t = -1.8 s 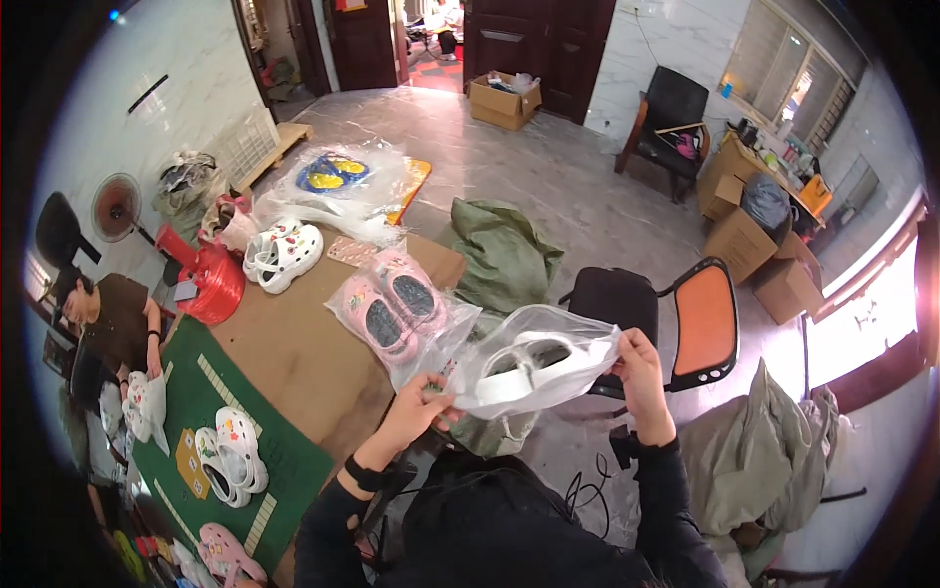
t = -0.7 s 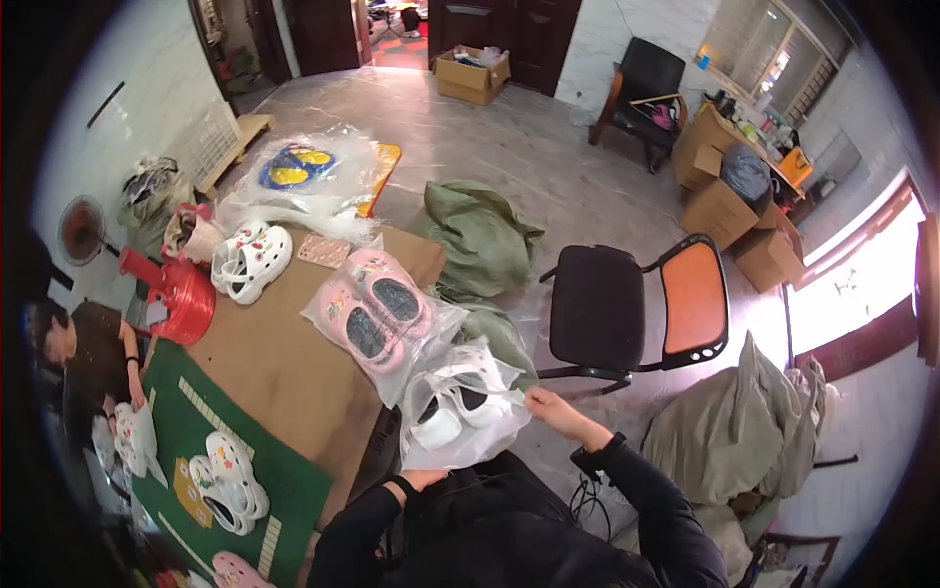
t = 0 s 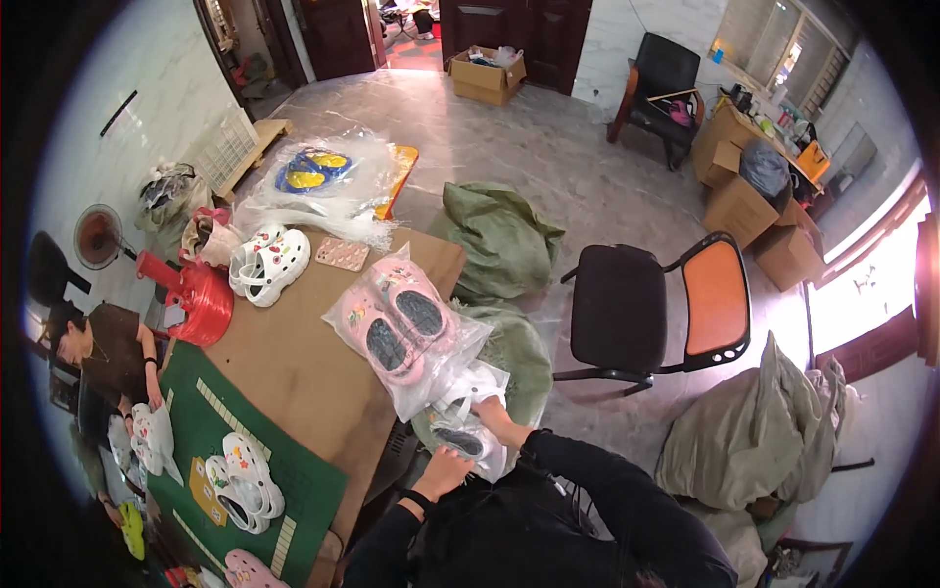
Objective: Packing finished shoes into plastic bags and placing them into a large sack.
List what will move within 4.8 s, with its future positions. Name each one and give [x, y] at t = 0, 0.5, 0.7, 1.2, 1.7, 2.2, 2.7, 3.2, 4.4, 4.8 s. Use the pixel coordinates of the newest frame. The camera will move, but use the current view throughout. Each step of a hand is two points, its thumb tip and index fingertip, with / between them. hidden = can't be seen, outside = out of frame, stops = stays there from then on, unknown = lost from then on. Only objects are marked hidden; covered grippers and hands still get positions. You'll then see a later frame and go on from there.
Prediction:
bagged pair of white clogs: [467, 419] [473, 423] [473, 427] [476, 416] [476, 416] [476, 397] [495, 373] [485, 380] [499, 408] [509, 414]
green woven sack: [499, 379] [503, 376] [502, 365] [501, 374] [494, 386] [487, 380] [478, 393] [499, 372] [503, 377] [491, 394]
left hand: [462, 470]/[465, 468] [453, 474]/[456, 473] [450, 478]/[453, 476] [464, 473]/[466, 470] [489, 456]/[486, 450] [477, 463]/[475, 459] [445, 475]/[444, 467] [498, 445]/[479, 453] [495, 456]/[480, 450] [488, 454]/[474, 450]
right hand: [471, 407]/[482, 403] [524, 403]/[529, 411] [501, 438]/[501, 435] [535, 352]/[542, 351] [402, 368]/[408, 346] [488, 406]/[494, 380] [525, 346]/[520, 350] [519, 361]/[498, 374] [496, 388]/[495, 363] [537, 347]/[537, 339]

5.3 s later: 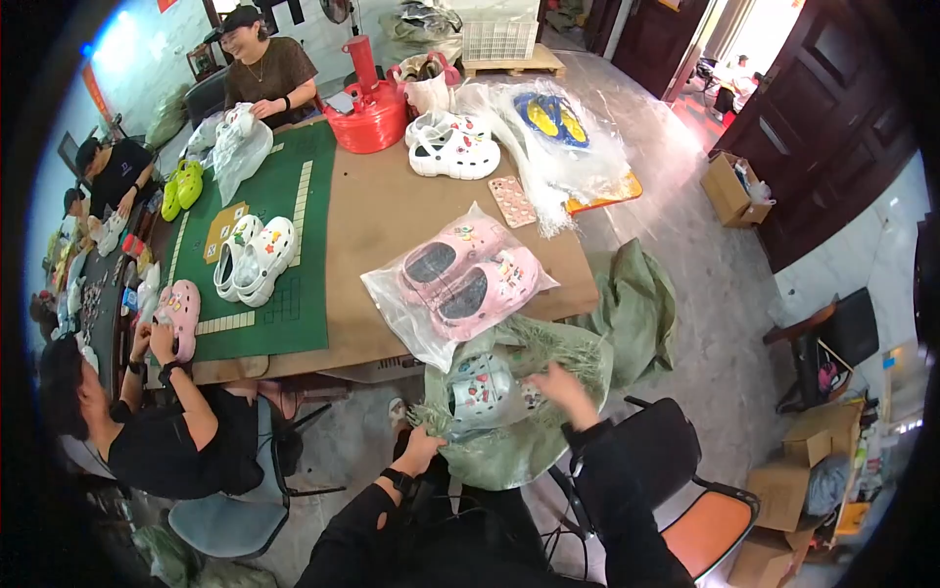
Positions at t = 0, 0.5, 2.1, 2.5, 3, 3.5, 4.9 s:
green woven sack: [511, 400] [518, 394] [444, 383] [454, 390] [417, 383] stops
bagged pair of pink clogs: [461, 282] [475, 282] [490, 284] [488, 285] [489, 282] [452, 268] [338, 246]
pair of white clogs with charms: [254, 260] [254, 260] [254, 260] [254, 260] [260, 259] [276, 262] [304, 316]
clear plastic bag: hidden [257, 267] [257, 267] [257, 267] [257, 267] [257, 267] [313, 260]
left hand: [451, 440]/[451, 424] [448, 443]/[448, 434] [444, 409]/[443, 408] [424, 413]/[426, 407] [269, 304]/[265, 286] [290, 308]/[288, 296] [307, 285]/[303, 255]
right hand: [539, 375]/[554, 366] [495, 316]/[497, 323] [476, 277]/[473, 276] [538, 304]/[552, 297] [542, 305]/[576, 301] [480, 280]/[504, 254] [343, 251]/[337, 238]

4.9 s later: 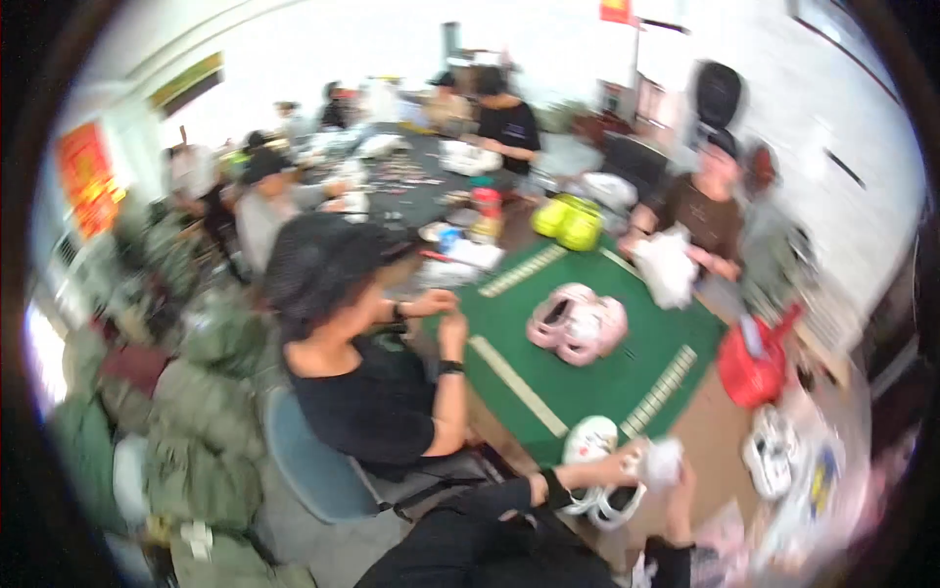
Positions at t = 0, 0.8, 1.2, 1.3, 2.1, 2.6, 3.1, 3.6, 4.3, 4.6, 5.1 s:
clear plastic bag: [658, 465] [656, 456] [678, 448] [670, 445] [637, 439] [630, 456] [634, 456] [638, 454] [640, 467] [648, 463] [633, 463]
left hand: [647, 487]/[657, 453] [622, 413]/[626, 417] [643, 474]/[642, 420] [637, 498]/[639, 433] [607, 441]/[602, 413] [612, 440]/[622, 441] [616, 447]/[617, 439] [602, 429]/[607, 436] [631, 465]/[638, 444] [623, 441]/[628, 444] [606, 420]/[632, 426]
right hand: [678, 482]/[681, 466] [714, 471]/[706, 472] [713, 469]/[703, 455] [681, 474]/[680, 455] [659, 451]/[644, 447] [620, 492]/[637, 458] [664, 460]/[671, 445] [690, 459]/[690, 446] [681, 458]/[701, 440] [715, 454]/[722, 444] [654, 480]/[678, 444]

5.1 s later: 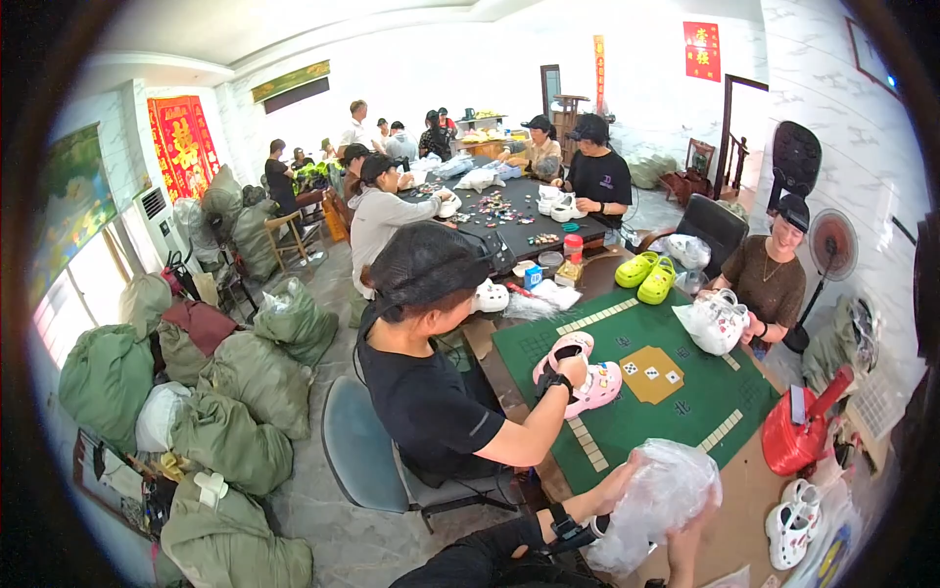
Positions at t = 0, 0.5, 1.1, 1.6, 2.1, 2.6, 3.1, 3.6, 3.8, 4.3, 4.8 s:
pair of white clogs with charms: [614, 529] [614, 529] [614, 529] [614, 529] [614, 529] [614, 529] [614, 529] [614, 529] [614, 529] [641, 514] [642, 513]
clear plastic bag: [656, 500] [668, 489] [645, 469] [639, 463] [667, 446] [642, 452] [659, 445] [640, 452] [637, 452] [624, 448] [634, 435]
left hand: [639, 454]/[662, 465] [648, 470]/[654, 436] [603, 432]/[615, 431] [595, 446]/[600, 441] [628, 483]/[627, 448] [620, 473]/[624, 463] [620, 451]/[625, 443] [595, 458]/[593, 455] [587, 461]/[585, 457] [566, 431]/[571, 427] [586, 423]/[591, 421]
right hand: [672, 519]/[702, 488] [729, 477]/[722, 470] [692, 472]/[716, 452] [671, 494]/[671, 492] [646, 486]/[653, 473] [649, 486]/[656, 480] [671, 494]/[704, 475] [649, 518]/[660, 522] [634, 522]/[642, 531] [618, 513]/[640, 520] [631, 513]/[635, 522]

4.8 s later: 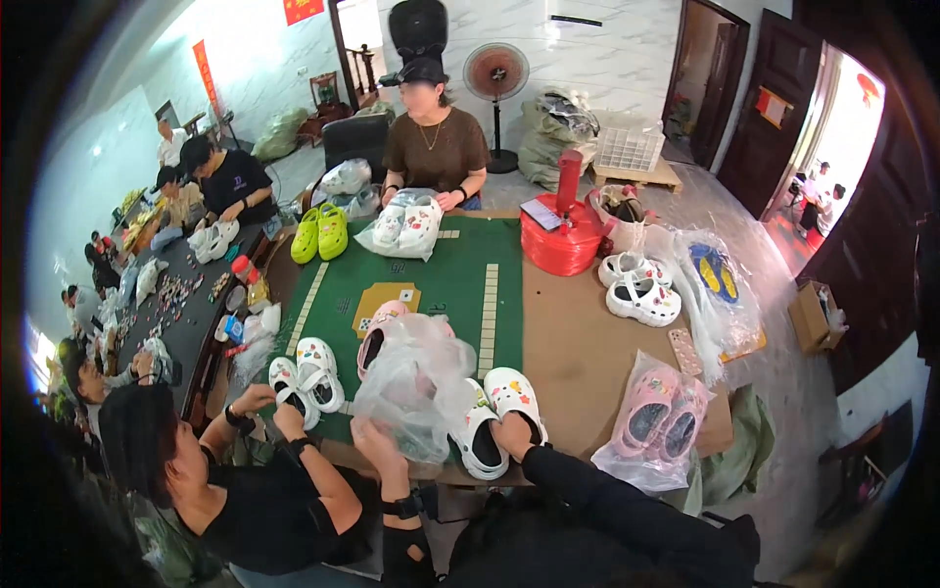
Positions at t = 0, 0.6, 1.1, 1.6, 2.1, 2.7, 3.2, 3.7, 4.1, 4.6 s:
pair of white clogs with charms: [496, 420] [622, 376] [554, 440] [549, 429] [565, 413] [527, 434] [521, 436] [521, 438] [522, 436] [521, 426]
clear plastic bag: [413, 385] [490, 329] [535, 354] [524, 353] [541, 359] [515, 384] [503, 384] [502, 387] [510, 397] [512, 393]
left hand: [366, 419]/[369, 412] [463, 356]/[454, 343] [509, 369]/[513, 351] [502, 400]/[516, 379] [525, 441]/[540, 423] [491, 455]/[495, 433] [484, 458]/[481, 434] [525, 468]/[528, 439] [547, 491]/[555, 469] [541, 474]/[550, 467]
right hand: [493, 422]/[505, 422] [634, 403]/[642, 387] [591, 447]/[581, 433] [573, 433]/[569, 429] [575, 421]/[582, 432] [525, 447]/[536, 453] [538, 454]/[547, 450] [553, 443]/[558, 417] [574, 434]/[575, 434] [579, 454]/[583, 451]

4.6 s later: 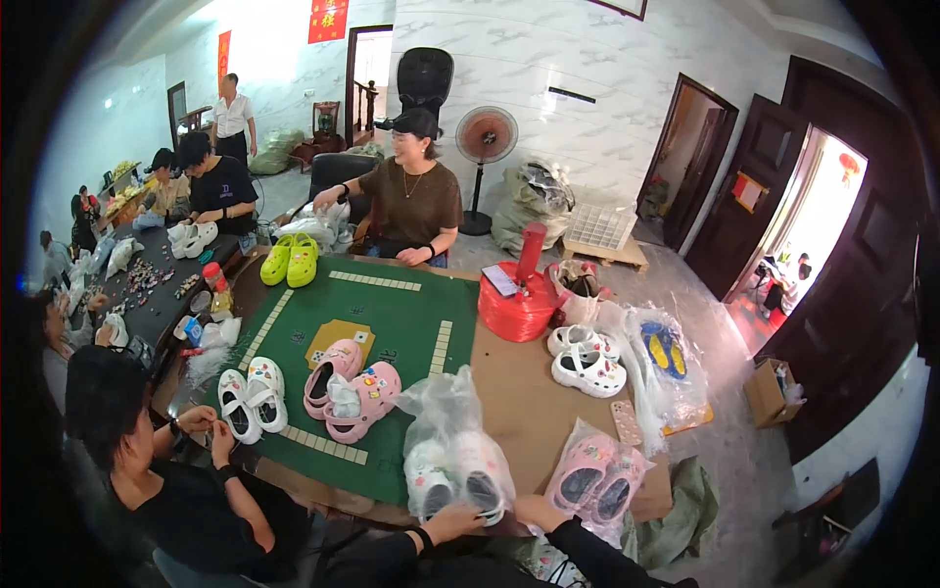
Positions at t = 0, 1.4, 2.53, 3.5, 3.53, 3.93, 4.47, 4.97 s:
pair of white clogs with charms: [458, 478] [449, 459] [446, 452] [438, 474] [438, 469] [471, 378] [470, 453] [461, 458]
clear plastic bag: [452, 445] [469, 432] [469, 441] [461, 428] [460, 426] [488, 388] [465, 470] [460, 467]
left hand: [474, 525]/[483, 519] [410, 482]/[400, 476] [400, 451]/[404, 460] [375, 343]/[387, 341] [376, 341]/[387, 338] [407, 379]/[412, 393] [421, 496]/[415, 498] [467, 505]/[470, 523]
right hand: [514, 511]/[518, 509] [445, 504]/[441, 495] [486, 493]/[487, 477] [571, 384]/[576, 385] [569, 379]/[574, 380] [565, 448]/[564, 443] [523, 515]/[532, 506] [487, 536]/[483, 530]

